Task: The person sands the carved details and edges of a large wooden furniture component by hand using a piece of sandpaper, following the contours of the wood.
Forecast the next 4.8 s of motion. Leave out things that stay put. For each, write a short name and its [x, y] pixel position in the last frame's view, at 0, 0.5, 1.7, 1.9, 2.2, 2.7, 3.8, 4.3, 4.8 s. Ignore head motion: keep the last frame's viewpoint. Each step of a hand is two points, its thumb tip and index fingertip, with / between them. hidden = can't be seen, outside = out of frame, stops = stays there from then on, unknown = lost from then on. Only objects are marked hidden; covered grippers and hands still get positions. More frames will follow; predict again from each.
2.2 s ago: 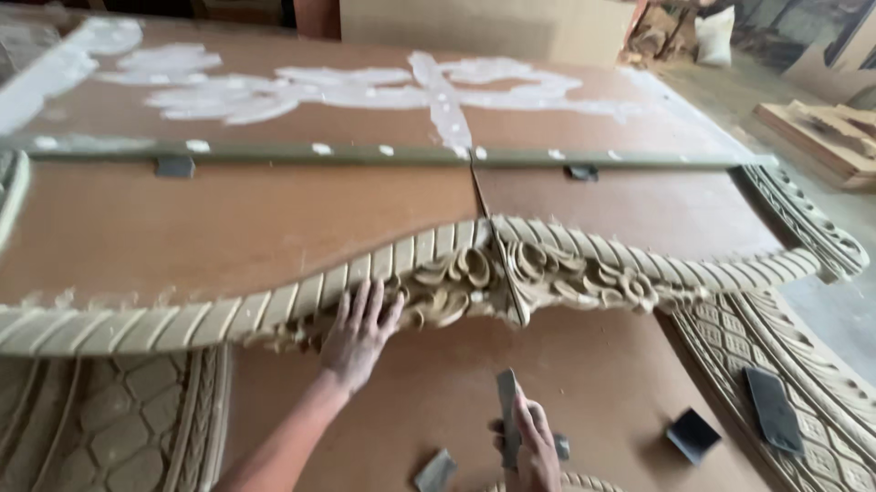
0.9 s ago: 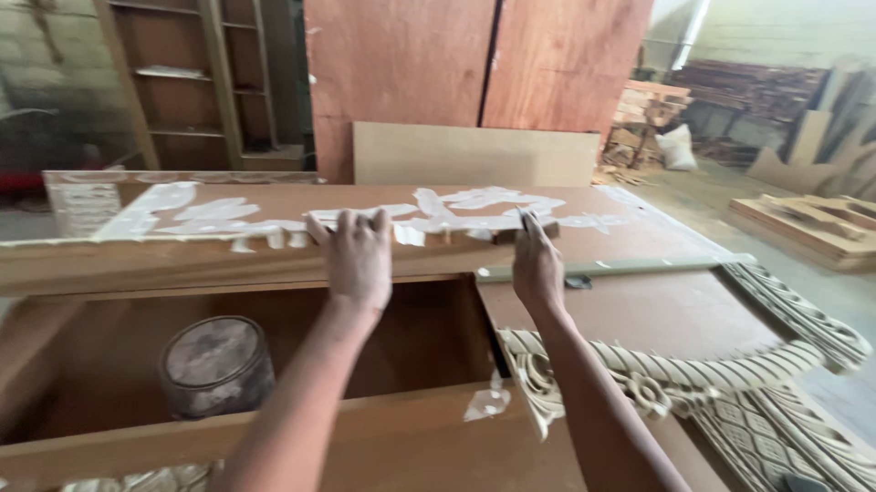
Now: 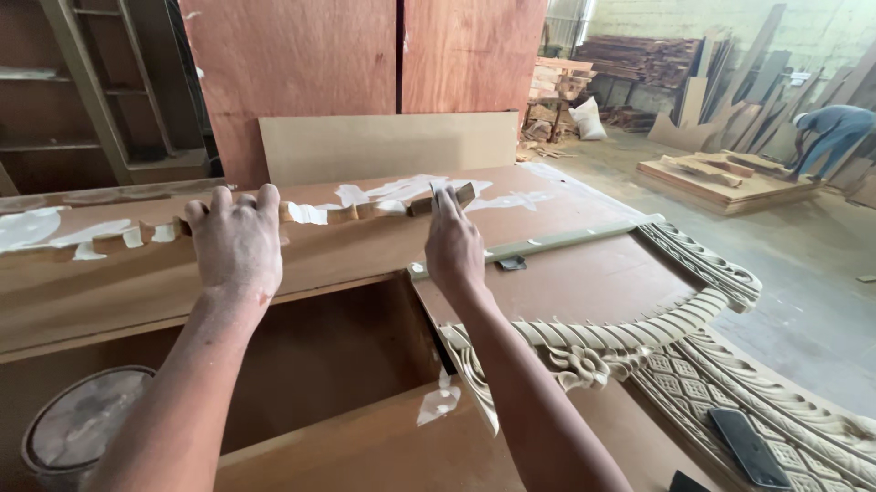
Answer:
hinged wooden lid with carved edge: [171, 280] [158, 289] [135, 291] [142, 288] [139, 284] [140, 291] [132, 288] [136, 282] [126, 286]
folded dark sandpaper: [437, 201] [437, 203] [425, 195] [426, 237] [414, 213] [442, 223] [428, 200] [433, 263] [418, 218]
left hand: [279, 237]/[260, 206] [274, 240]/[253, 208] [261, 248]/[243, 219] [262, 247]/[245, 217] [259, 244]/[244, 217] [263, 254]/[244, 215] [255, 251]/[243, 214] [252, 235]/[246, 203] [255, 246]/[242, 207]
right hand: [436, 202]/[442, 184] [439, 214]/[438, 194] [427, 202]/[425, 178] [430, 261]/[423, 226] [421, 228]/[423, 193] [443, 248]/[437, 205] [434, 212]/[436, 184] [433, 270]/[424, 240] [417, 228]/[419, 191]

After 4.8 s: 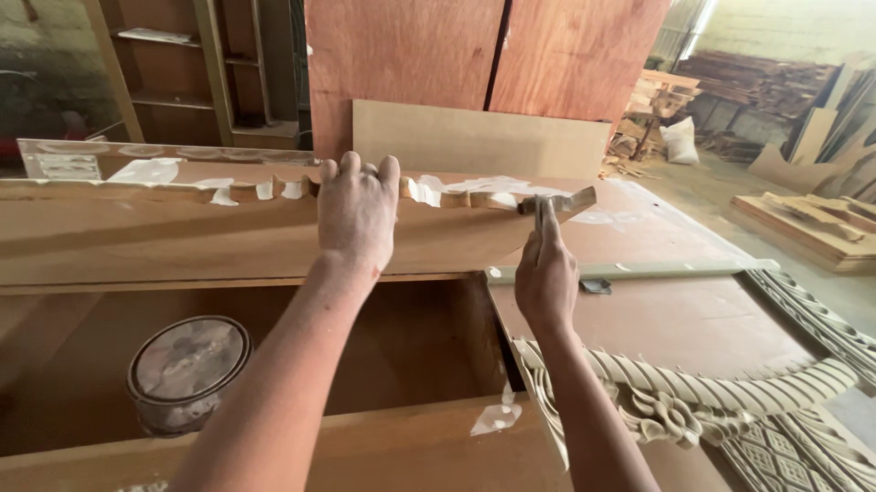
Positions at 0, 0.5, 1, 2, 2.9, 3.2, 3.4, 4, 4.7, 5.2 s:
folded dark sandpaper: [539, 217] [543, 194] [523, 221] [527, 207] [525, 199] [514, 190] [508, 209] [503, 207] [503, 194] [549, 190]
right hand: [537, 227]/[544, 190] [547, 203]/[553, 175] [524, 249]/[530, 206] [527, 210]/[526, 190] [518, 210]/[520, 187] [510, 226]/[518, 176] [504, 251]/[517, 189] [504, 252]/[523, 187] [507, 241]/[516, 176] [548, 238]/[546, 166]

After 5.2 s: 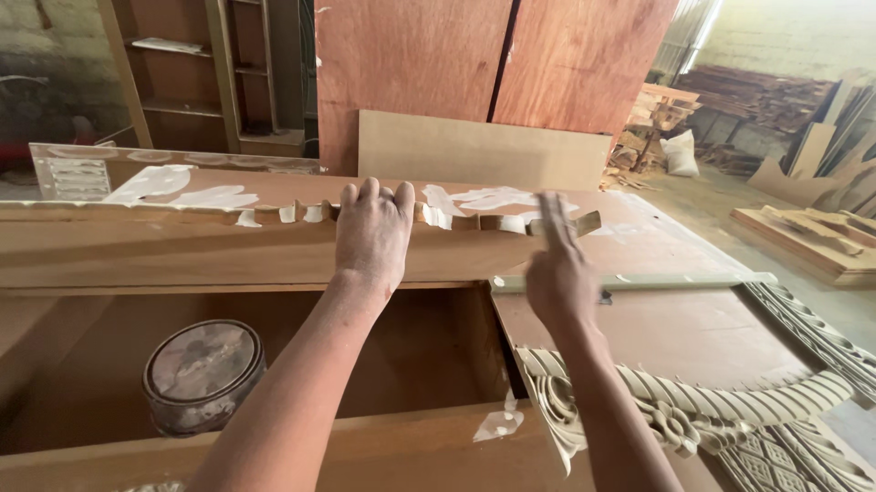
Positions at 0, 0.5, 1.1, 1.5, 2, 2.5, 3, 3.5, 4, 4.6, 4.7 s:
folded dark sandpaper: [552, 212] [499, 231] [511, 206] [513, 232] [514, 231] [534, 236] [492, 191] [474, 214] [466, 228] [487, 202] [471, 225]
left hand: [384, 242]/[392, 204] [385, 243]/[390, 201] [397, 242]/[401, 200] [397, 244]/[404, 198] [396, 240]/[405, 192] [397, 241]/[401, 190] [397, 238]/[407, 192] [402, 250]/[410, 197] [405, 233]/[411, 192] [409, 230]/[411, 186] [407, 237]/[412, 189]
right hand: [550, 258]/[549, 190] [498, 282]/[504, 214] [511, 255]/[498, 192] [522, 285]/[506, 214] [517, 282]/[502, 207] [524, 272]/[516, 220] [482, 221]/[491, 191] [471, 241]/[485, 191] [467, 269]/[478, 205] [479, 242]/[490, 181] [486, 264]/[484, 199]

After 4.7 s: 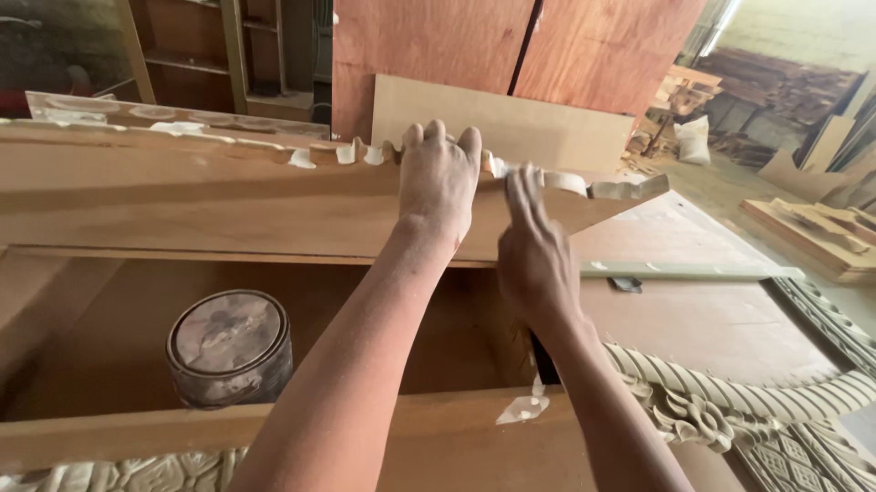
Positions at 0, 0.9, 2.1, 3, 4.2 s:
folded dark sandpaper: [517, 187] [510, 185] [503, 160] [489, 178] [485, 172]
right hand: [532, 230]/[532, 160] [519, 191]/[524, 157] [513, 172]/[494, 148] [490, 197]/[504, 150] [488, 201]/[491, 151]

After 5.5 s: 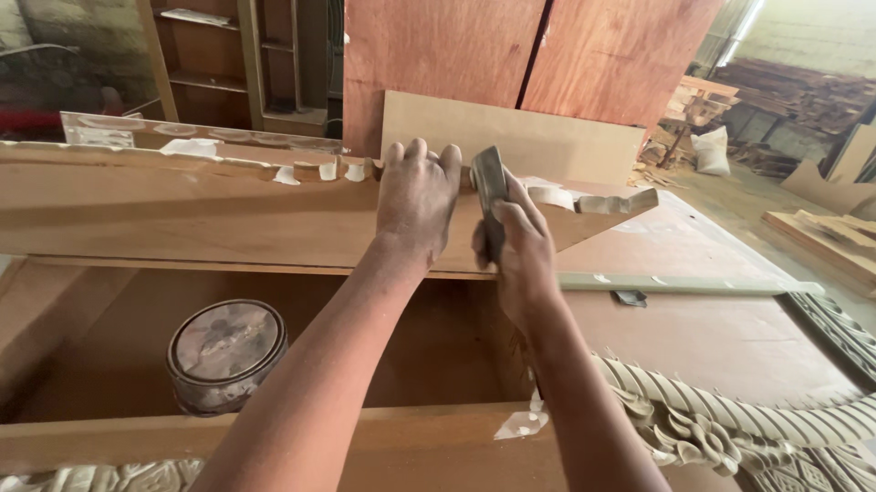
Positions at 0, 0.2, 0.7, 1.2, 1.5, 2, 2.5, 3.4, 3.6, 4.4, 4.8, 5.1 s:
hinged wooden lid with carved edge: [315, 220] [313, 219] [312, 225] [311, 223] [305, 218] [310, 217] [311, 220] [304, 217] [303, 216] [298, 217] [304, 221] [296, 220]
folded dark sandpaper: [490, 190] [488, 201] [476, 160] [469, 186] [464, 192] [513, 195] [487, 170] [511, 154] [520, 169] [511, 252] [528, 190] [522, 166]
left hand: [427, 212]/[436, 163] [427, 221]/[436, 165] [435, 218]/[441, 172] [426, 216]/[435, 168] [426, 207]/[434, 165] [423, 186]/[442, 157] [421, 185]/[411, 175] [425, 186]/[416, 176] [428, 185]/[418, 176] [438, 205]/[422, 179] [434, 186]/[429, 178] [443, 199]/[427, 180]
right hand: [505, 205]/[489, 176] [486, 221]/[473, 178] [474, 188]/[458, 164] [470, 200]/[473, 152] [465, 215]/[469, 165] [506, 239]/[503, 192] [493, 184]/[482, 150] [518, 203]/[495, 135] [527, 227]/[505, 160] [524, 307]/[493, 237] [533, 254]/[511, 178] [528, 213]/[510, 147]

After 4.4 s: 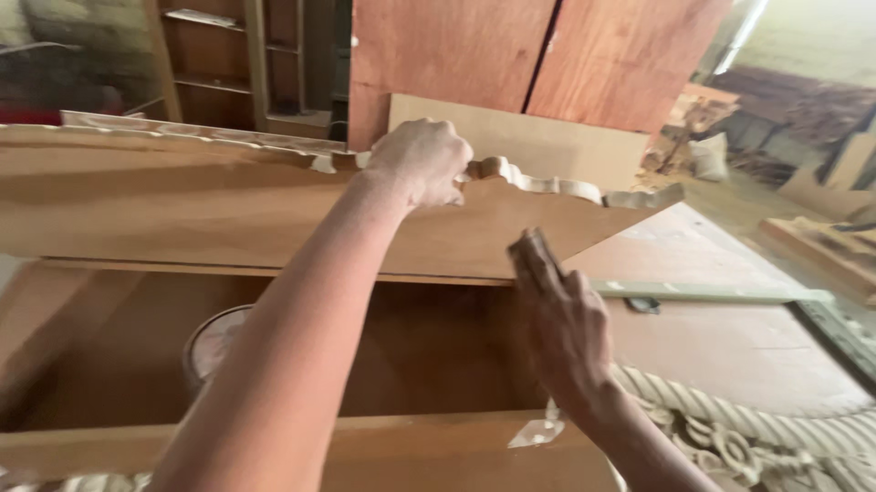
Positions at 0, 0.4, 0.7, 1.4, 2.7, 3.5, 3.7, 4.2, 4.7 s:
hinged wooden lid with carved edge: [315, 217] [321, 221] [312, 220] [279, 219] [271, 218] [269, 212] stops
folded dark sandpaper: [531, 256] [550, 193] [546, 168] [531, 159] [516, 172] [530, 160] [528, 151] [534, 170] [530, 163]
left hand: [456, 207]/[440, 181] [452, 188]/[447, 180] [462, 201]/[446, 181] [432, 211]/[409, 170] [435, 209]/[409, 164] [441, 199]/[416, 151] [444, 200]/[416, 150] [435, 196]/[410, 145] [434, 193]/[408, 143]
right hand: [544, 311]/[513, 240] [553, 257]/[533, 180] [550, 216]/[535, 150] [526, 215]/[519, 138] [520, 213]/[511, 136] [545, 198]/[522, 144] [550, 194]/[528, 142] [552, 207]/[534, 158] [543, 220]/[510, 155]

